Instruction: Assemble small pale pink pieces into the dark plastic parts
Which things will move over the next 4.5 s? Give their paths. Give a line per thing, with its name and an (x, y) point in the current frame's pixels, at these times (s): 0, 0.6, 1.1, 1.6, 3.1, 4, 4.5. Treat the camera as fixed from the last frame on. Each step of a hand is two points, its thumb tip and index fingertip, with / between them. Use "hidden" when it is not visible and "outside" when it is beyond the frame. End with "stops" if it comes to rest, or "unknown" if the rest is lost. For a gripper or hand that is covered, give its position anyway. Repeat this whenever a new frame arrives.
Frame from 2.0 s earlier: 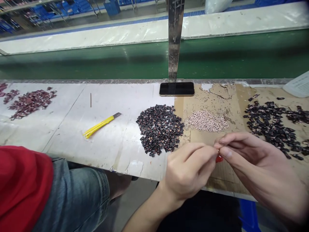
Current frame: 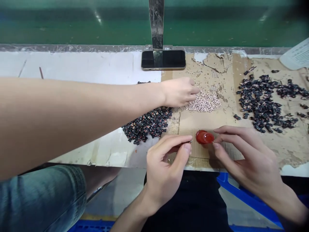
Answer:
small dark plastic part: (190, 142) (222, 154) (223, 155) (229, 158) hidden hidden hidden
small pale pink piece: (212, 142) (231, 154) (227, 157) hidden hidden hidden hidden
small pale pink piece: hidden hidden hidden hidden hidden (233, 130) (231, 144)
left hand: (186, 146)/(195, 141) (220, 156)/(223, 151) (225, 157)/(221, 153) (256, 171)/(219, 155) (163, 105)/(164, 102) (231, 138)/(238, 134) (223, 143)/(233, 145)
right hand: (217, 145)/(216, 144) (229, 152)/(234, 158) (225, 159)/(228, 163) (229, 162)/(230, 163) (198, 97)/(189, 102) (232, 133)/(241, 123) (229, 144)/(234, 144)

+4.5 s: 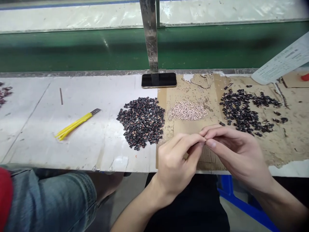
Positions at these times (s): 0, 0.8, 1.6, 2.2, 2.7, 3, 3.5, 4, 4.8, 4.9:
small dark plastic part: hidden (177, 146) (202, 150) (206, 152) (213, 149) hidden hidden hidden hidden hidden
small pale pink piece: (206, 142) (201, 147) (211, 151) (209, 153) hidden hidden hidden hidden hidden hidden
left hand: (200, 142)/(206, 143) (178, 149)/(179, 145) (201, 151)/(202, 144) (206, 152)/(203, 148) (214, 151)/(207, 139) (167, 115)/(169, 110) (160, 114)/(164, 113) (165, 125)/(165, 120) (199, 140)/(207, 137) (199, 140)/(207, 137)
right hand: (205, 143)/(206, 142) (205, 147)/(203, 146) (211, 151)/(210, 152) (208, 155)/(208, 150) (212, 151)/(213, 149) (233, 118)/(232, 117) (184, 112)/(179, 112) (187, 109)/(182, 111) (209, 135)/(210, 132) (209, 137)/(210, 132)

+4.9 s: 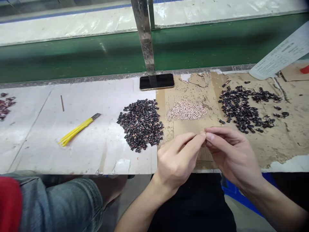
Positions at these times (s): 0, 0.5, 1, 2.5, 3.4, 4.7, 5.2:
small dark plastic part: hidden hidden hidden (186, 148) (201, 153) hidden hidden
small pale pink piece: (205, 133) hidden hidden (206, 145) (204, 154) hidden hidden
left hand: (198, 139)/(205, 136) (208, 142)/(203, 142) (209, 146)/(205, 151) (187, 150)/(189, 145) (202, 153)/(201, 151) (152, 124)/(153, 125) unknown
right hand: (207, 135)/(208, 131) (203, 144)/(205, 140) (205, 147)/(204, 148) (208, 146)/(206, 146) (204, 155)/(202, 154) (216, 111)/(212, 110) unknown

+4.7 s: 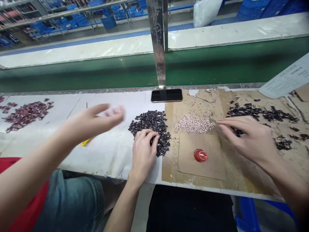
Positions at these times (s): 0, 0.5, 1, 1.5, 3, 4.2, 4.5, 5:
small dark plastic part: hidden hidden hidden (153, 145) hidden (178, 151) (179, 150) (205, 162)
small pale pink piece: hidden hidden hidden hidden (208, 154) (206, 159) (206, 159) (214, 161)

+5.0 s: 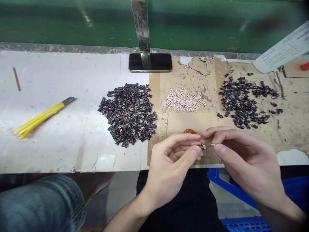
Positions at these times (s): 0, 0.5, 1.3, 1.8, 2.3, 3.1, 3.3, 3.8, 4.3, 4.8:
small pale pink piece: (212, 145) (207, 149) hidden hidden hidden hidden hidden hidden hidden hidden
small pale pink piece: hidden hidden hidden hidden hidden hidden hidden (202, 122) (199, 133) (202, 139)
left hand: (204, 147)/(204, 140) (204, 150)/(204, 144) (205, 144)/(198, 144) (200, 142)/(194, 129) (142, 110)/(148, 111) (153, 124)/(153, 119) (154, 124)/(155, 122) (199, 130)/(207, 126) (192, 132)/(199, 136) (197, 140)/(204, 143)
right hand: (212, 145)/(214, 150) (206, 148)/(209, 153) (199, 150)/(210, 135) unknown

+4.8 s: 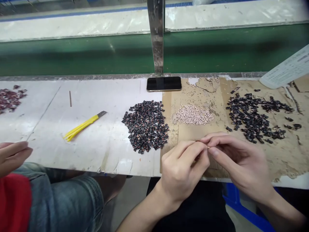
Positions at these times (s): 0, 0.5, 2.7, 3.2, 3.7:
left hand: (203, 148)/(210, 151) (180, 151)/(182, 146) unknown
right hand: (208, 149)/(208, 150) (214, 153)/(212, 152) unknown

